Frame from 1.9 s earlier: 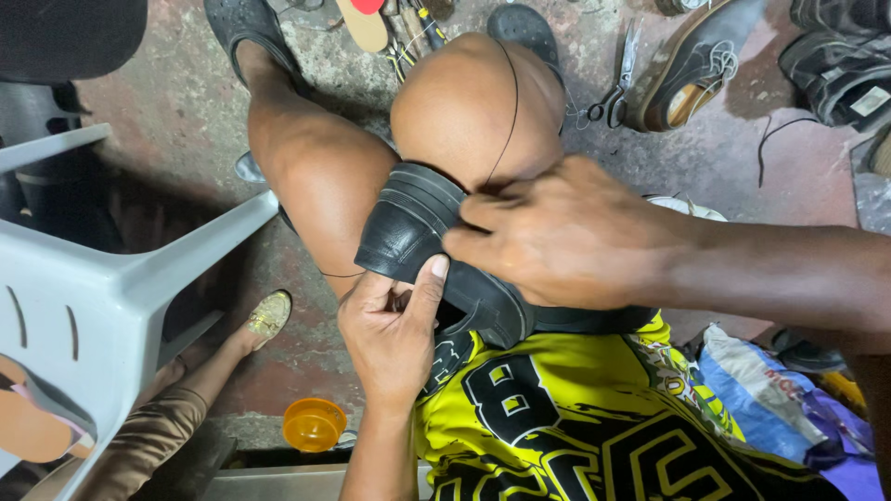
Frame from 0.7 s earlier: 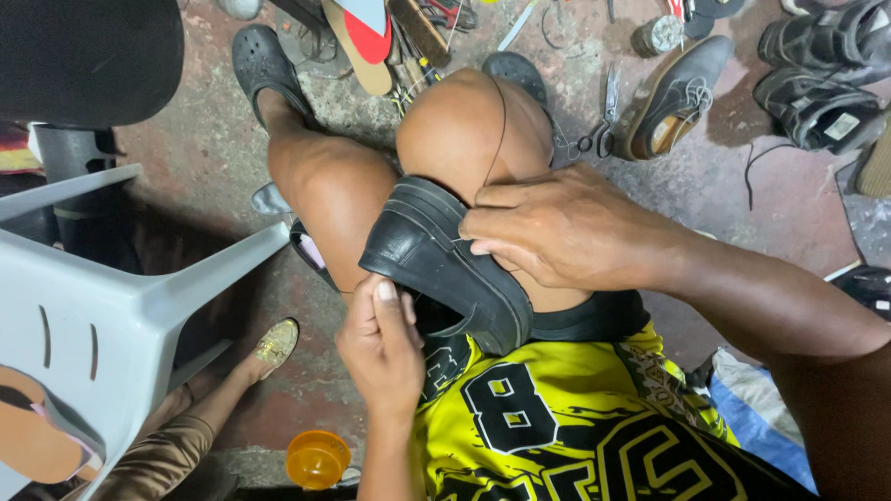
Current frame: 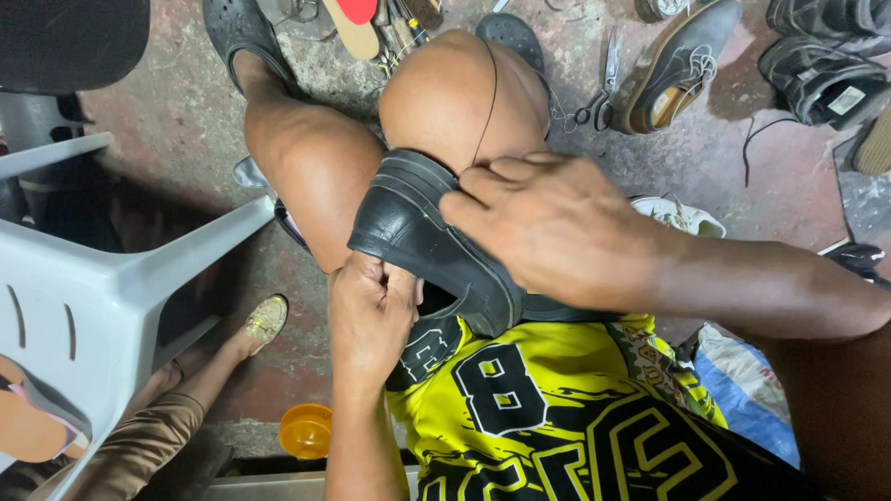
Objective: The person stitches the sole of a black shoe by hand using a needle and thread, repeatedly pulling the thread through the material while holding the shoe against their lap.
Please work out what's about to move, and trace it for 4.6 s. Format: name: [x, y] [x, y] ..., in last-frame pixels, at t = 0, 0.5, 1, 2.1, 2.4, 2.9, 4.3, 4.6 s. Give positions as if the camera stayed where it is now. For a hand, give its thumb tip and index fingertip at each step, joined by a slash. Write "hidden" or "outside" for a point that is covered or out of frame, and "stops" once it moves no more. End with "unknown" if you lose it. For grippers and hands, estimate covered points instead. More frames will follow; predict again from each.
stitching awl: [454, 220] [464, 212] [548, 204] [554, 236] [434, 265] hidden [524, 234] [488, 208]
black thread: [490, 111] [473, 148] [466, 214] [492, 234] [431, 283] [542, 240] [493, 133] [511, 117]
left hand: [414, 246]/[410, 283] [413, 258]/[414, 265] [439, 282]/[407, 274] [440, 273]/[429, 222] [476, 271]/[394, 199] [493, 274]/[383, 197] [412, 261]/[401, 253] [402, 259]/[397, 293]
right hand: [489, 244]/[466, 213] [460, 237]/[511, 181] [505, 233]/[562, 194] [512, 272]/[520, 259] [455, 268]/[453, 245] [703, 32]/[684, 34] [520, 281]/[492, 164] [481, 258]/[467, 160]

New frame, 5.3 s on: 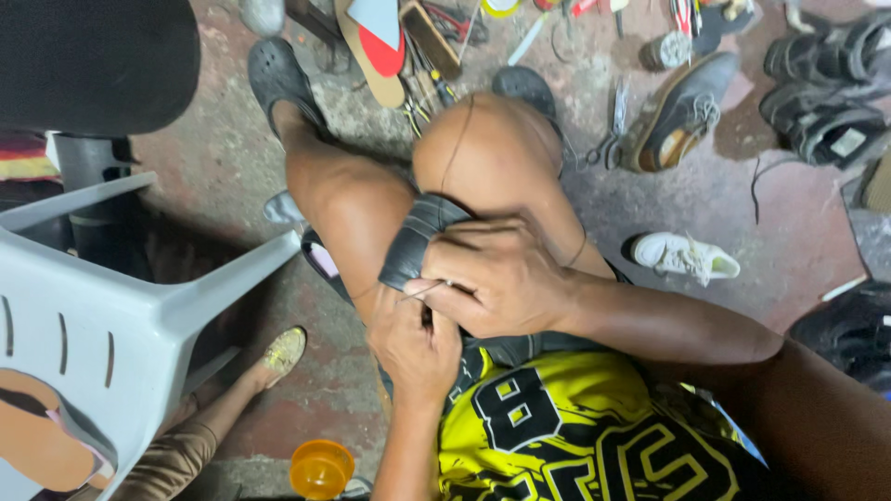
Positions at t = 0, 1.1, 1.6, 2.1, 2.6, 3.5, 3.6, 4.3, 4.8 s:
black slip-on shoe: [420, 244] [454, 274] [457, 270] [451, 268] [453, 275] [472, 309] [475, 313] [471, 303] [462, 287]
stitching awl: [429, 288] [602, 227] [514, 253] hidden hidden [513, 251] [522, 251] [495, 247] [469, 242]
black thread: [457, 146] [512, 236] [527, 209] [481, 203] [481, 203] [483, 260] [382, 384] [452, 286] [534, 320]
left hand: [436, 286]/[432, 271] [361, 324]/[359, 307] [440, 268]/[431, 244] [441, 268]/[431, 247] [433, 262]/[428, 243] [416, 327]/[405, 307] [361, 334]/[357, 320] [354, 339]/[375, 340] [421, 277]/[417, 263]
right hand: [416, 283]/[432, 273] [569, 215]/[550, 204] [508, 256]/[475, 232] [510, 276]/[480, 241] [486, 248]/[463, 236] [503, 268]/[499, 254] [508, 268]/[504, 253] [498, 257]/[492, 244] [493, 243]/[477, 237]

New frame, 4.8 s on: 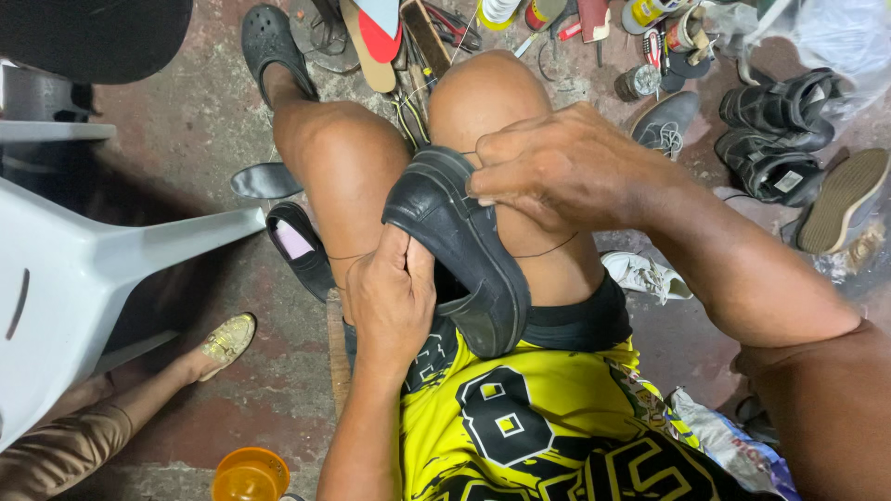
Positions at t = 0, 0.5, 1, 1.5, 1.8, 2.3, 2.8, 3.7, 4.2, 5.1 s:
black slip-on shoe: [459, 250] [462, 245] [459, 256] [471, 255] [510, 273] [497, 285] [478, 263] [472, 262] [481, 264] [464, 262]
stitching awl: [476, 196] [481, 196] [485, 195] [580, 195] [581, 191] [582, 184] [541, 212] [795, 12] [571, 226] [521, 223]
black thread: [543, 252] [506, 142] [485, 153] [517, 189] [533, 196] [536, 185] [510, 191] [556, 257] [557, 150] [500, 111]
left hand: [422, 231]/[419, 219] [426, 226]/[422, 224] [426, 236]/[424, 233] [478, 250]/[458, 233] [512, 213]/[500, 212] [526, 215]/[509, 209] [455, 231]/[447, 196] [534, 278]/[443, 175] [417, 282]/[419, 264] [400, 275]/[398, 256]
right hand: [499, 201]/[486, 191] [500, 220]/[482, 194] [480, 207]/[524, 179] [543, 205]/[592, 195] [543, 226]/[565, 202] [553, 193]/[555, 189] [517, 237]/[519, 197] [728, 34]/[781, 9] [574, 221]/[547, 187] [499, 265]/[492, 154]

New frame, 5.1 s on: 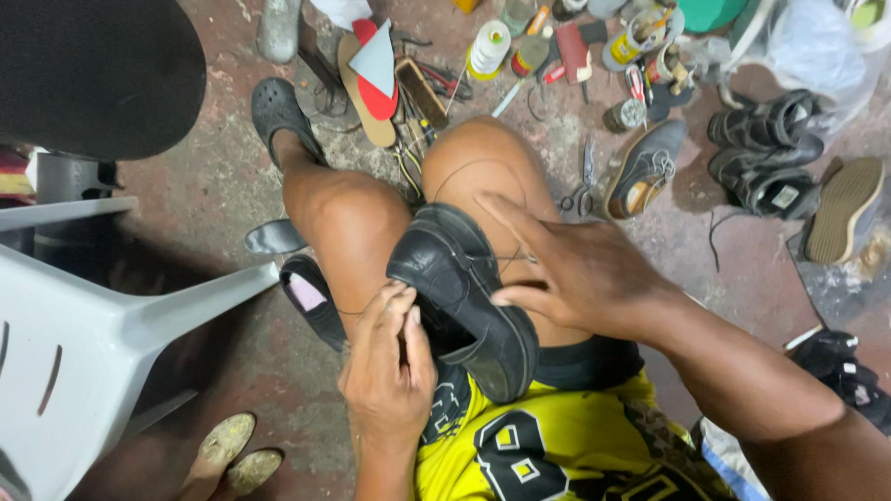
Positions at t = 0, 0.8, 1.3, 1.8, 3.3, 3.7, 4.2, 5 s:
black slip-on shoe: [465, 299] [464, 296] [466, 297] [465, 289] [512, 317] [490, 282] [459, 285] [433, 266]
stitching awl: [518, 257] hidden hidden [576, 230] [505, 236] [535, 231] [577, 224] [471, 238]
black thread: [487, 164] [519, 219] [516, 209] [505, 214] [572, 200] [526, 160] [492, 186] [486, 180]
left hand: [404, 315]/[401, 298] [422, 293]/[406, 332] [424, 288]/[402, 330] [420, 292]/[410, 331] [492, 270]/[475, 260] [479, 240]/[466, 229] [431, 269]/[432, 263] [414, 254]/[411, 230]
right hand: [500, 299]/[485, 193] [635, 153]/[636, 149] [541, 169]/[553, 157] [547, 260]/[537, 178] [473, 241]/[476, 239] [537, 172]/[519, 176] [546, 225]/[522, 199] [490, 253]/[456, 222]

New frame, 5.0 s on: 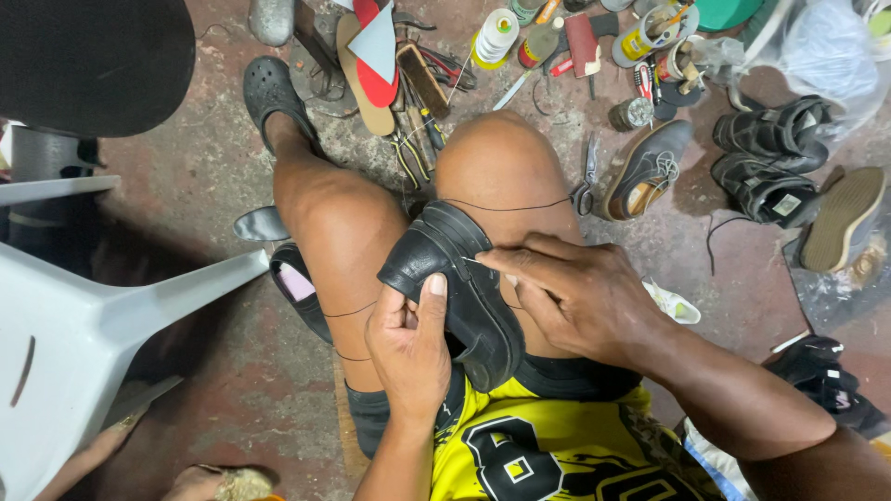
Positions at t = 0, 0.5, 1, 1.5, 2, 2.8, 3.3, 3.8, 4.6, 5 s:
black slip-on shoe: [457, 292] [456, 293] [460, 304] [462, 311] [469, 298] stops
stitching awl: [498, 270] hidden hidden hidden hidden [531, 247] [495, 264] hidden hidden [498, 243]
black thread: [512, 207] [512, 207] [512, 207] [512, 207] [554, 305] [493, 205] [486, 202] [492, 200] [484, 196] [493, 195]
left hand: [439, 279]/[435, 254] [441, 277]/[444, 262] [432, 278]/[436, 267] [428, 278]/[430, 264] [421, 306]/[426, 293] [378, 346]/[386, 345] [440, 295]/[440, 296] [444, 285]/[442, 293] [442, 284]/[444, 276] [439, 286]/[442, 276]
right hand: [515, 285]/[485, 254] [505, 280]/[478, 260] [498, 268]/[496, 258] [482, 267]/[477, 255] [498, 265]/[486, 249] [515, 260]/[521, 245] [511, 280]/[514, 254] [519, 271]/[507, 251] [539, 266]/[533, 248] [538, 259]/[515, 238]

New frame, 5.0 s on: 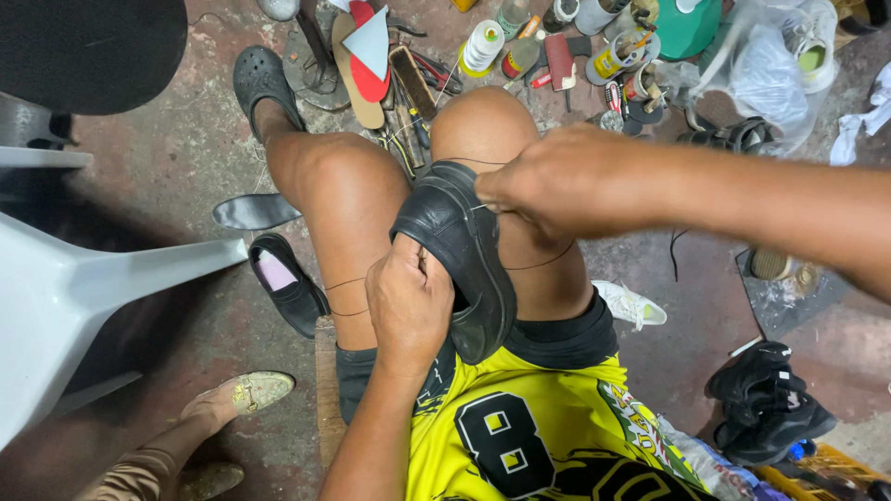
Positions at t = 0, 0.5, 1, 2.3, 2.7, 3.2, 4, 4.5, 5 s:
black slip-on shoe: [459, 259] [449, 260] [456, 239] [478, 241] [478, 235] [478, 235] [483, 219] [460, 245] [454, 246]
stitching awl: [484, 206] [490, 197] hidden [585, 197] [494, 241] [726, 114] [495, 234] [490, 214] [494, 215]
black thread: [480, 161] [470, 169] [490, 172] [504, 197] [507, 260] [533, 276] [525, 180] [534, 189] [538, 181]
left hand: [429, 243]/[432, 235] [425, 247]/[425, 225] [483, 232]/[465, 205] [432, 231]/[424, 191] [505, 247]/[473, 163] [516, 254]/[443, 164] [489, 251]/[442, 174] [412, 274]/[401, 307] [348, 282]/[345, 276]
right hand: [522, 220]/[500, 203] [486, 230]/[528, 186] [515, 222]/[551, 201] [551, 215]/[553, 169] [499, 243]/[501, 231] [760, 60]/[743, 72] [514, 243]/[505, 211] [455, 270]/[464, 174] [468, 276]/[479, 167]

